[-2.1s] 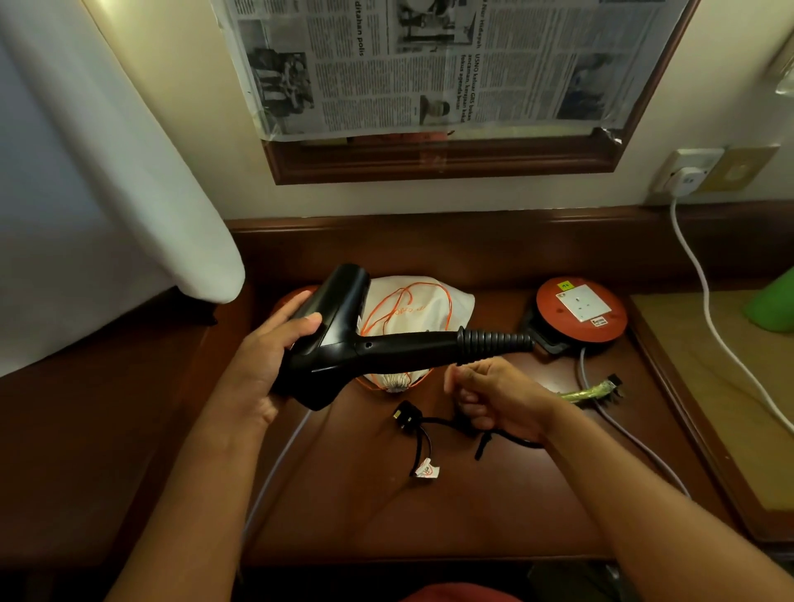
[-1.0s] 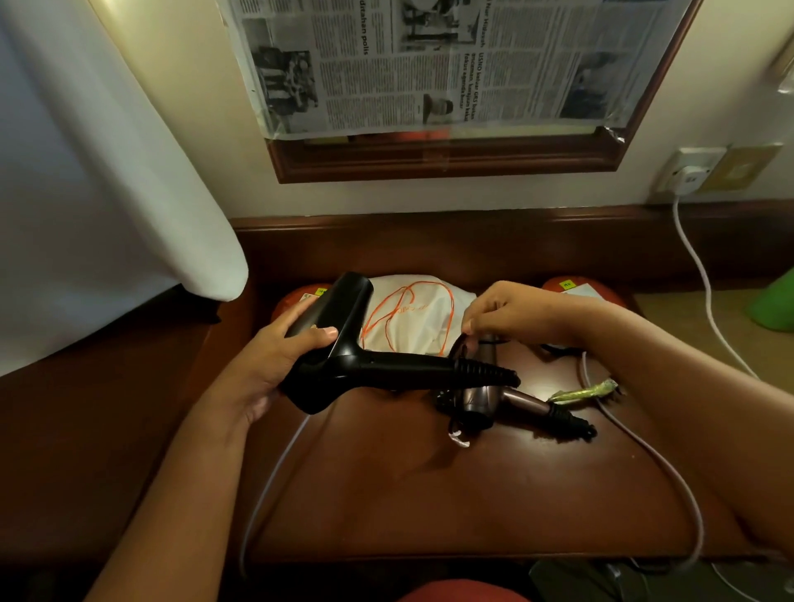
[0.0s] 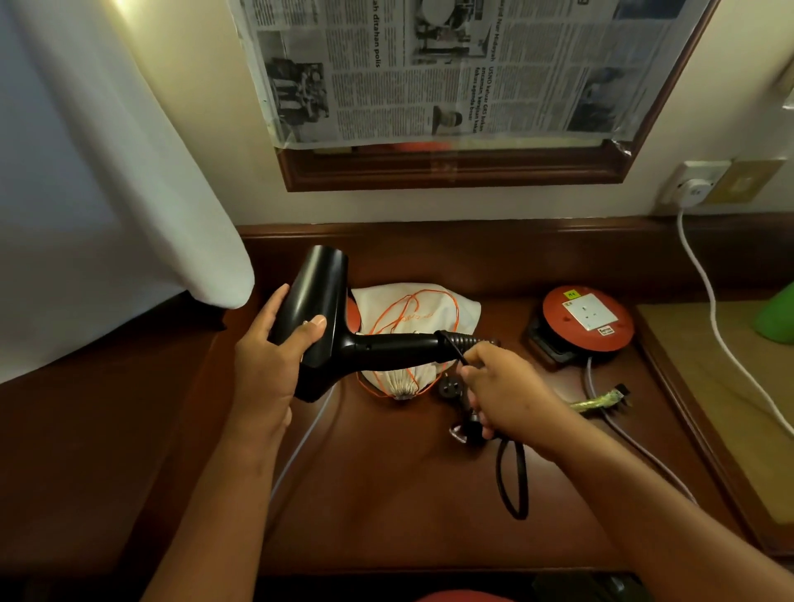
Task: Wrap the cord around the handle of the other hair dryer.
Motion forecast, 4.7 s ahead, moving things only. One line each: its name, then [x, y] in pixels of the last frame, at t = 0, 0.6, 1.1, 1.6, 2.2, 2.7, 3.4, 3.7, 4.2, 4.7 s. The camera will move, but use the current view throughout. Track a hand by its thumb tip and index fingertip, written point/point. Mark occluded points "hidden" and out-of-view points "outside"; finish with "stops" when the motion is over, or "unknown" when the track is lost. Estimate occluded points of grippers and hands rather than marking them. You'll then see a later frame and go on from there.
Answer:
black hair dryer with cord: [335, 348] [326, 343] [330, 340] [328, 341] [338, 345] [348, 357] [324, 333] [323, 326] [314, 314] [328, 306]
left hand: [321, 317]/[286, 279] [302, 318]/[270, 291] [304, 313]/[276, 285] [301, 312]/[274, 286] [307, 316]/[293, 294] [315, 326]/[324, 312] [292, 301]/[304, 304] [300, 292]/[313, 292] [284, 277]/[300, 279] [295, 273]/[313, 276]
right hand: [464, 363]/[459, 376] [440, 374]/[427, 373] [433, 408]/[438, 395] [438, 399]/[431, 380] [460, 388]/[451, 425] [456, 356]/[462, 410] [451, 401]/[435, 394] [453, 395]/[430, 421] [447, 328]/[458, 353] [421, 244]/[433, 263]

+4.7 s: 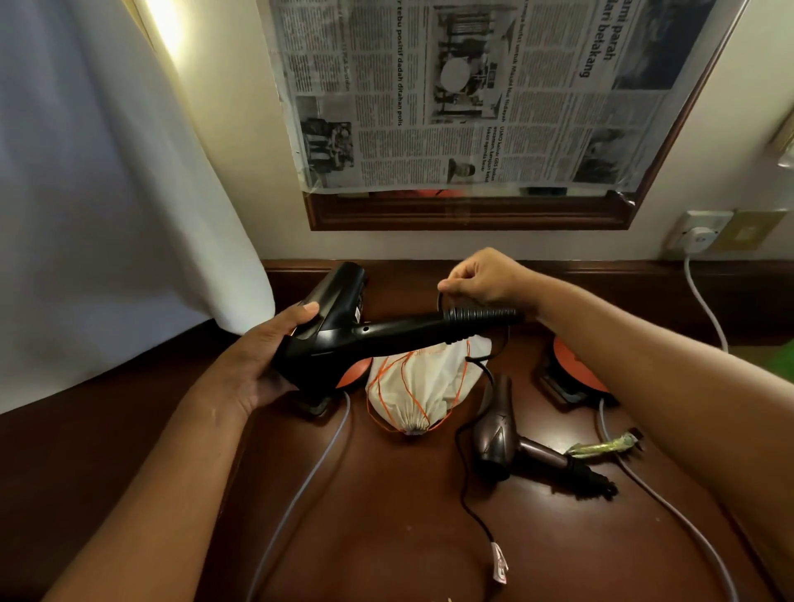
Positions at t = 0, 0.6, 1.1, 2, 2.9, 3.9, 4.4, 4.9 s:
black hair dryer with cord: [347, 340] [358, 302] [359, 339] [361, 362] [353, 360] [360, 378] [374, 396] [382, 393]
left hand: [320, 309]/[334, 312] [348, 276]/[339, 262] [342, 309]/[333, 291] [344, 333]/[338, 314] [327, 329]/[337, 323] [342, 342]/[360, 348] [364, 380]/[366, 343] [377, 364]/[361, 331]
right hand: [436, 285]/[448, 302] [447, 246]/[460, 258] [467, 319]/[476, 347] [466, 400]/[457, 420] [451, 409]/[456, 443] [456, 393]/[439, 388] [458, 373]/[477, 386] [497, 388]/[490, 397]

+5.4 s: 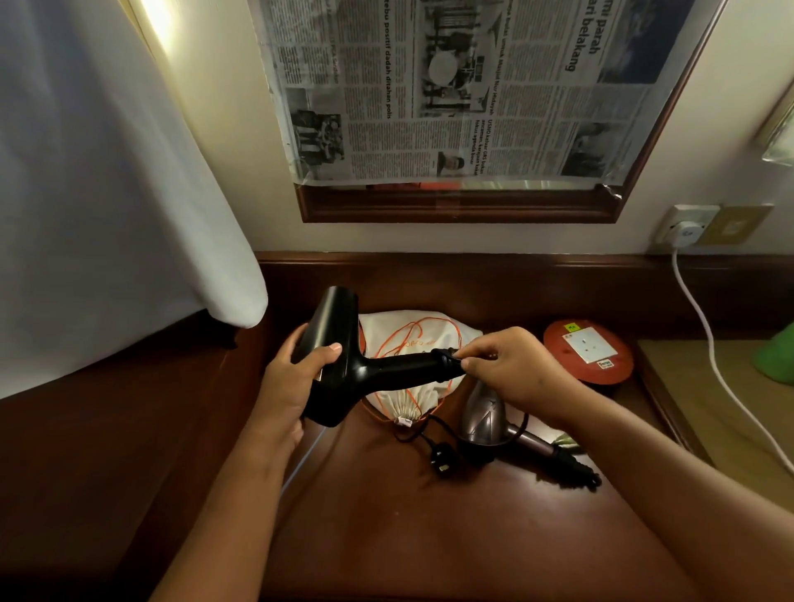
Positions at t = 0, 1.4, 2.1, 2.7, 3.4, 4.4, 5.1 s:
black hair dryer with cord: [352, 370] [352, 362] [336, 350] [331, 358] [350, 380] [358, 355] [351, 356]
left hand: [340, 347]/[322, 319] [329, 338]/[328, 320] [306, 322]/[318, 311] [308, 324]/[324, 325] [340, 363]/[342, 321] [345, 331]/[316, 298] [333, 332]/[327, 307]
right hand: [465, 358]/[450, 360] [445, 416]/[432, 439] [443, 400]/[440, 440] [429, 391]/[436, 398] [436, 360]/[436, 363] [451, 376]/[445, 406] [440, 386]/[447, 436]

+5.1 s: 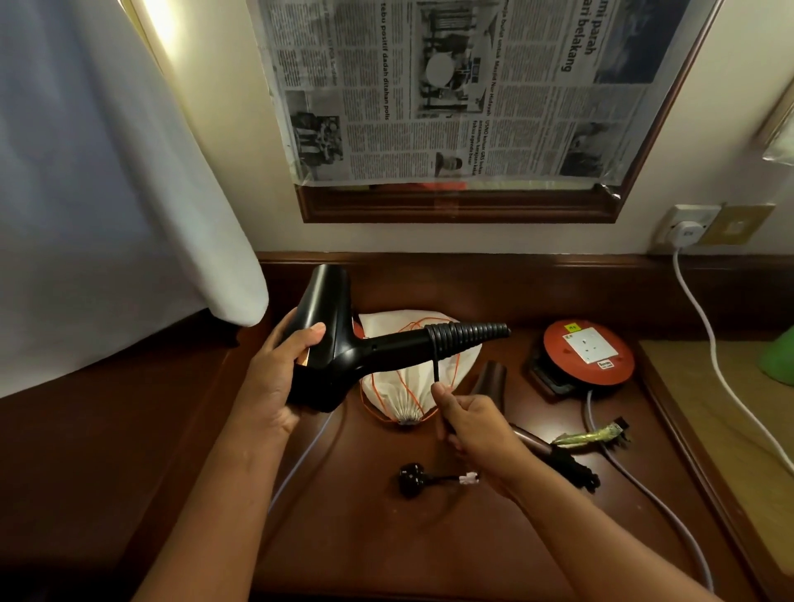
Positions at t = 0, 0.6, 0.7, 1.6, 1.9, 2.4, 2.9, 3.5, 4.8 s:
black hair dryer with cord: [346, 353] [342, 349] [344, 350] [357, 379] [359, 377] [357, 357] [355, 349] [350, 338] [361, 351]
left hand: [328, 329]/[323, 304] [319, 320]/[333, 316] [320, 320]/[336, 317] [350, 354]/[343, 319] [352, 346]/[335, 316] [349, 330]/[319, 298] [344, 324]/[314, 297] [328, 311]/[322, 294] [342, 314]/[360, 302]
right hand: [434, 383]/[440, 432] [430, 370]/[442, 404] [432, 363]/[448, 398] [445, 365]/[436, 371] [454, 362]/[442, 370] [462, 354]/[435, 358] [440, 364]/[440, 371] [426, 370]/[418, 391] [431, 330]/[464, 352]

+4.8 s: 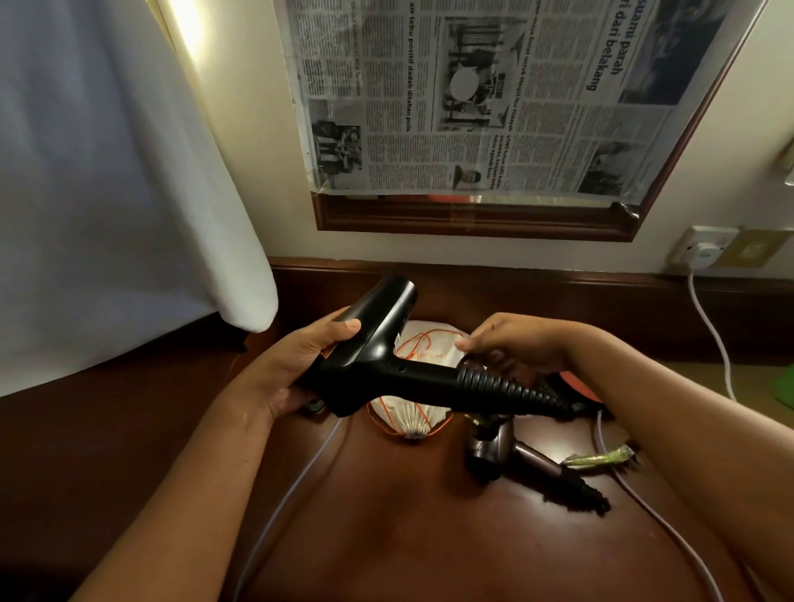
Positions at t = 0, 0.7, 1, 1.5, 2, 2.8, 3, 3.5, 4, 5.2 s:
black hair dryer with cord: [378, 366] [396, 367] [400, 365] [388, 348] [378, 344] [382, 359] [381, 358] [386, 356] [394, 357] [397, 391]
left hand: [362, 328]/[378, 316] [392, 337]/[393, 312] [394, 331]/[387, 305] [379, 313]/[356, 289] [366, 315]/[337, 294] [361, 329]/[351, 315] [361, 327]/[355, 316] [365, 322]/[362, 311] [372, 320]/[374, 312] [390, 354]/[394, 327]
right hand: [451, 347]/[484, 371] [459, 343]/[488, 362] [466, 343]/[490, 364] [484, 336]/[481, 359] [458, 347]/[455, 366] [452, 381]/[439, 399] [451, 378]/[446, 415] [461, 396]/[449, 423] [463, 410]/[449, 420] [463, 372]/[470, 385]

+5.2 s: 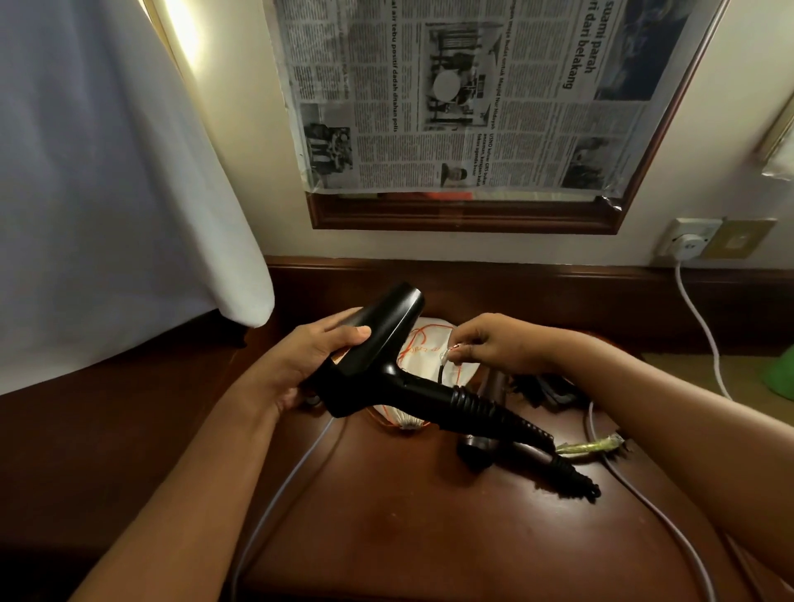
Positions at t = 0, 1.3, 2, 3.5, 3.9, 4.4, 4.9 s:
black hair dryer with cord: [382, 372] [377, 364] [361, 369] [389, 480] [385, 513] [372, 495] [368, 486]
left hand: [374, 336]/[380, 313] [357, 335]/[340, 323] [338, 340]/[337, 342] [375, 468]/[358, 452] [373, 500]/[347, 487] [361, 480]/[338, 469] [357, 471]/[344, 444]
right hand: [445, 355]/[452, 367] [462, 390]/[450, 390] [431, 387]/[418, 387] [445, 454]/[444, 457] [433, 490]/[444, 492] [430, 482]/[453, 498] [435, 472]/[451, 483]

